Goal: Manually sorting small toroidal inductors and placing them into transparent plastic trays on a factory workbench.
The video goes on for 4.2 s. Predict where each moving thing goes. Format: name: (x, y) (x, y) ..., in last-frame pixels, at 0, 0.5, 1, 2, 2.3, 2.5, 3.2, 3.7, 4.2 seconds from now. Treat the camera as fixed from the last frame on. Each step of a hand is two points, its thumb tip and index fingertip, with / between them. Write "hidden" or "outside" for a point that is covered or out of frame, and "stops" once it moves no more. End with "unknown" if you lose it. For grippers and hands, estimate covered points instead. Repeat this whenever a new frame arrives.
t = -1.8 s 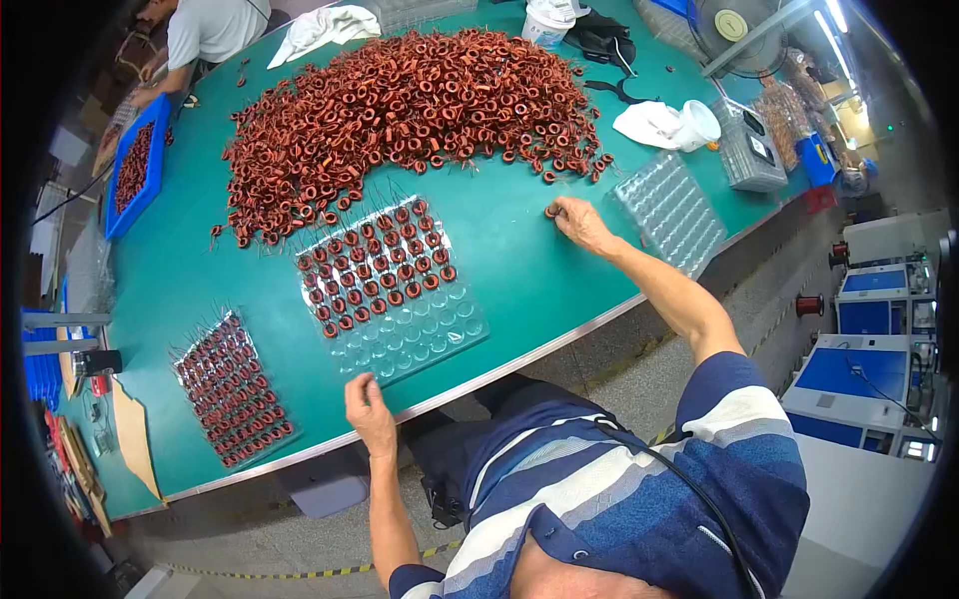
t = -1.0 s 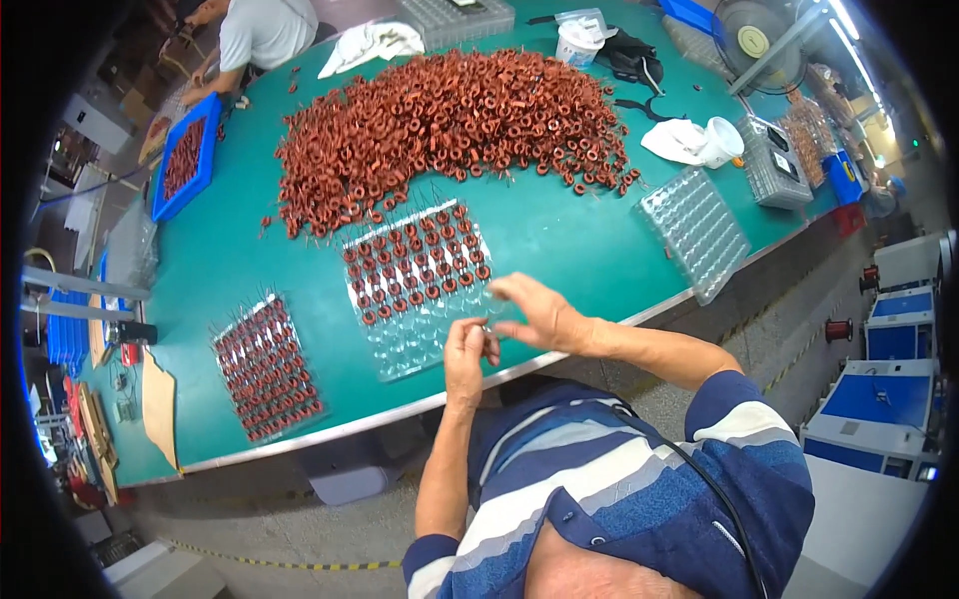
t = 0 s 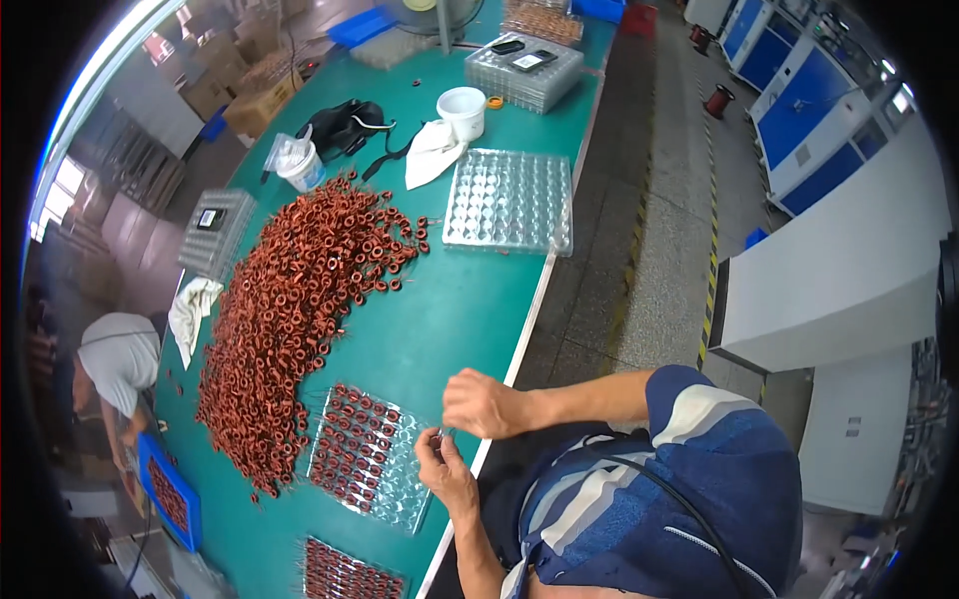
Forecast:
red toroidal inductor with wire leads: (435, 442) (539, 421) (700, 303) (749, 143) (750, 129) (751, 122) (785, 118) (801, 139) (804, 137)
left hand: (446, 437)/(437, 431) (534, 410)/(536, 414) (705, 291)/(701, 299) (751, 143)/(751, 145) (753, 126)/(751, 129) (752, 119)/(750, 121) (788, 118)/(786, 119) (802, 140)/(801, 140) (805, 136)/(804, 138)
right hand: (451, 425)/(456, 420) (558, 401)/(554, 401) (705, 305)/(691, 311) (760, 155)/(752, 159) (769, 149)/(763, 151) (774, 136)/(769, 139) (799, 138)/(795, 141) (810, 156)/(806, 158) (806, 149)/(801, 151)

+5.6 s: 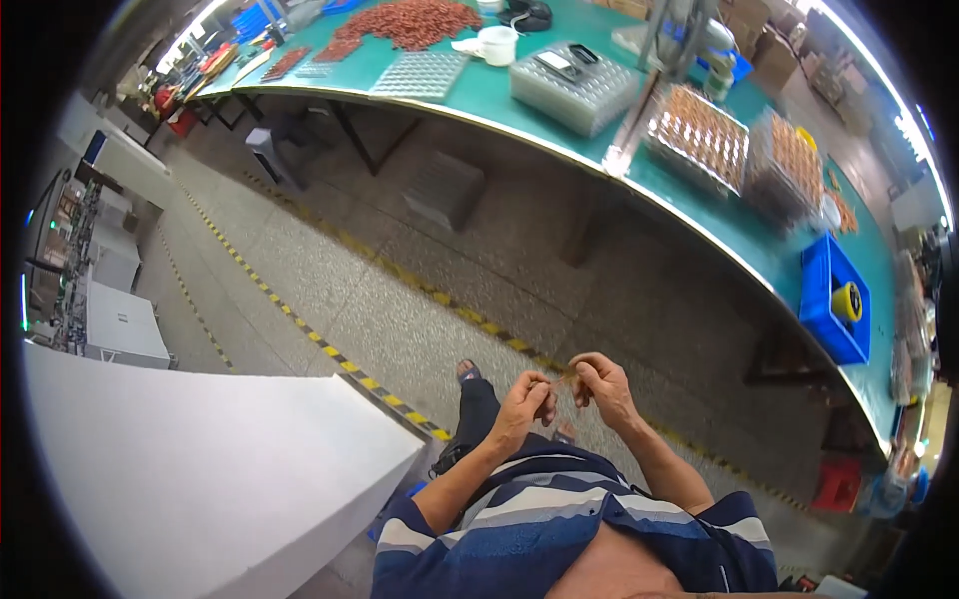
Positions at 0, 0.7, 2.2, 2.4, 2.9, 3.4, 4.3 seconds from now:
red toroidal inductor with wire leads: (544, 391) (349, 268) (253, 113) (264, 104) (278, 71) (284, 64) (337, 57)
left hand: (544, 385)/(548, 385) (341, 265)/(357, 270) (249, 122)/(253, 112) (258, 110)/(261, 106) (279, 73)/(282, 72) (284, 65)/(289, 66) (286, 78)/(292, 79)
right hand: (580, 366)/(571, 364) (360, 252)/(369, 263) (257, 114)/(256, 117) (268, 106)/(266, 109) (285, 71)/(285, 74) (289, 62)/(291, 66) (344, 57)/(347, 58)

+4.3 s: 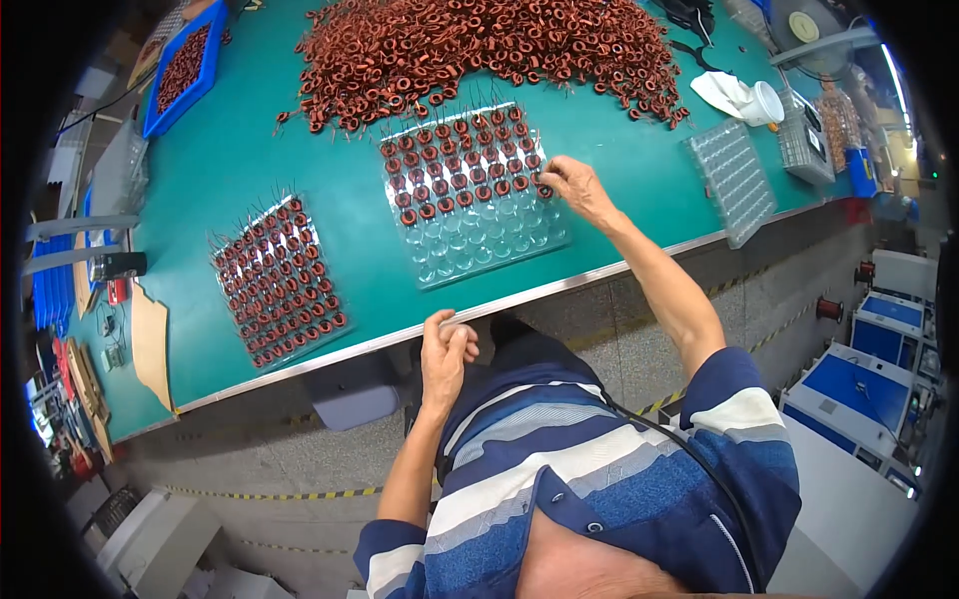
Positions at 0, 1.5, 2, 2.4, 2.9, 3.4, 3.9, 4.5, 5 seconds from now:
red toroidal inductor with wire leads: hidden (517, 90) (485, 201) (475, 229) (453, 235) (450, 249) (474, 290) (493, 309) (509, 293)
left hand: (462, 328)/(454, 311) (449, 253)/(432, 226) (484, 206)/(490, 199) (485, 239)/(475, 219) (452, 234)/(458, 233) (460, 254)/(456, 235) (487, 284)/(484, 268) (509, 306)/(508, 286) (502, 294)/(517, 289)
right hand: (541, 178)/(544, 177) (559, 62)/(558, 79) (503, 191)/(494, 171) (500, 232)/(494, 227) (484, 208)/(481, 212) (498, 215)/(485, 237) (493, 239)/(504, 256) (529, 263)/(528, 277) (525, 263)/(520, 272)

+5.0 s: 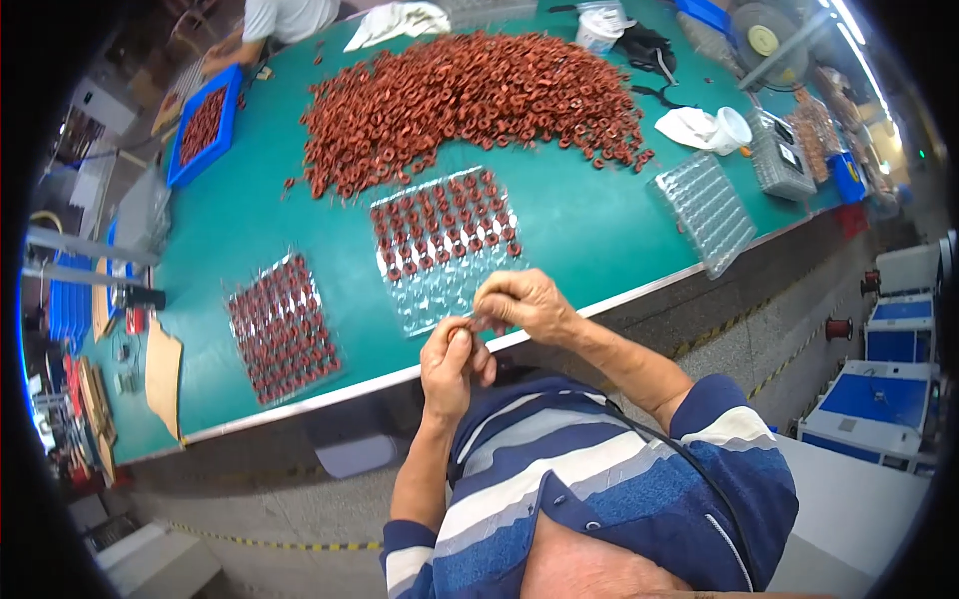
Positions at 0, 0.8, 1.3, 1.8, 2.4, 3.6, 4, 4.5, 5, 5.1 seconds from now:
red toroidal inductor with wire leads: (469, 328) (474, 327) (472, 349) (465, 341) (433, 350) (441, 348) (454, 356) (495, 254) (453, 263) (453, 263)
left hand: (462, 329)/(478, 326) (480, 343)/(474, 326) (477, 364)/(465, 355) (460, 353)/(461, 348) (461, 340)/(440, 327) (444, 343)/(451, 330) (459, 351)/(459, 342) (446, 378)/(442, 367) (309, 411)/(300, 413) (290, 406)/(280, 412)
right hand: (481, 300)/(479, 310) (486, 312)/(491, 324) (477, 333)/(485, 343) (472, 330)/(479, 339) (487, 303)/(485, 310) (455, 331)/(453, 322) (468, 323)/(469, 323) (499, 241)/(501, 239) (404, 314)/(401, 296) (361, 313)/(367, 292)

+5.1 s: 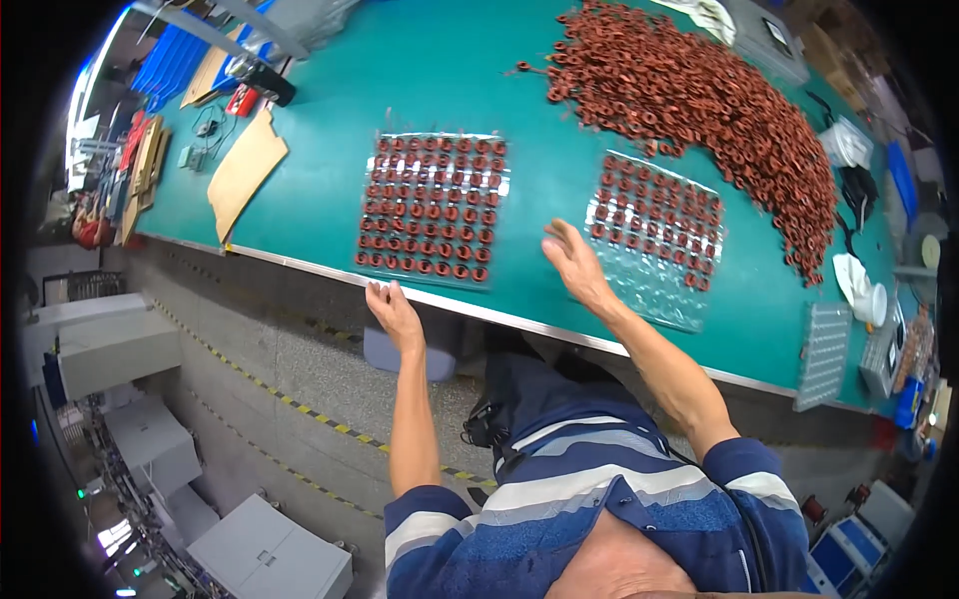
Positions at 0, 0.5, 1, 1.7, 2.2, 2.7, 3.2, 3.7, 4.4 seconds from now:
red toroidal inductor with wire leads: hidden hidden hidden hidden hidden hidden (640, 171) (663, 254) (663, 249)
clear tray partly filled with inductors: (653, 238) (653, 238) (653, 238) (601, 249) (513, 220) stops
clear tray full of inductors: (433, 208) (392, 195) (339, 167) stops
left hand: (392, 284)/(372, 282) (334, 253)/(329, 258) (450, 256)/(444, 242) (530, 280)/(513, 254) (420, 283)/(407, 269) (405, 316)/(398, 303) (582, 212)/(587, 200) (676, 262)/(673, 245) (671, 242)/(669, 244)
right hand: (547, 246)/(555, 226) (449, 214)/(463, 206) (620, 230)/(618, 221) (666, 301)/(670, 293) (600, 136)/(592, 126) (592, 114)/(590, 110) (667, 161)/(653, 166) (689, 239)/(674, 243) (690, 242)/(681, 247)

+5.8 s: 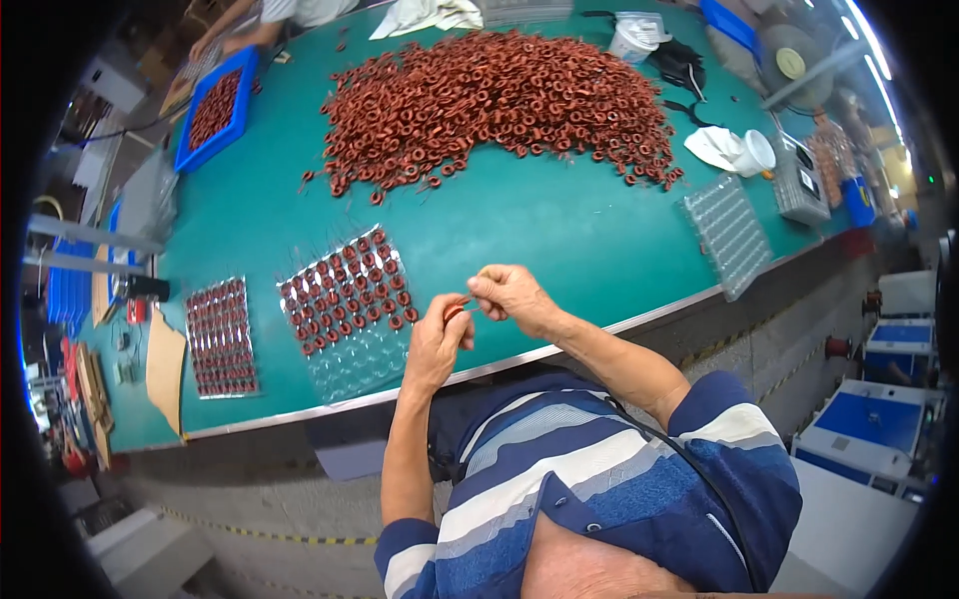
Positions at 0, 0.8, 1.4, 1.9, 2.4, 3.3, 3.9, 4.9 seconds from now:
red toroidal inductor with wire leads: (453, 311) (472, 312) (459, 303) (462, 294) (473, 325) (475, 336) (489, 323) (474, 331)
left hand: (462, 309)/(466, 301) (466, 315)/(479, 308) (454, 309)/(464, 302) (466, 295)/(456, 280) (476, 341)/(483, 309) (488, 344)/(478, 333) (493, 317)/(496, 307) (471, 330)/(477, 323)
right hand: (472, 278)/(479, 296) (477, 292)/(478, 294) (477, 283)/(479, 287) (480, 280)/(482, 288) (474, 305)/(482, 317) (480, 323)/(487, 327) (500, 301)/(504, 303) (491, 298)/(482, 310)

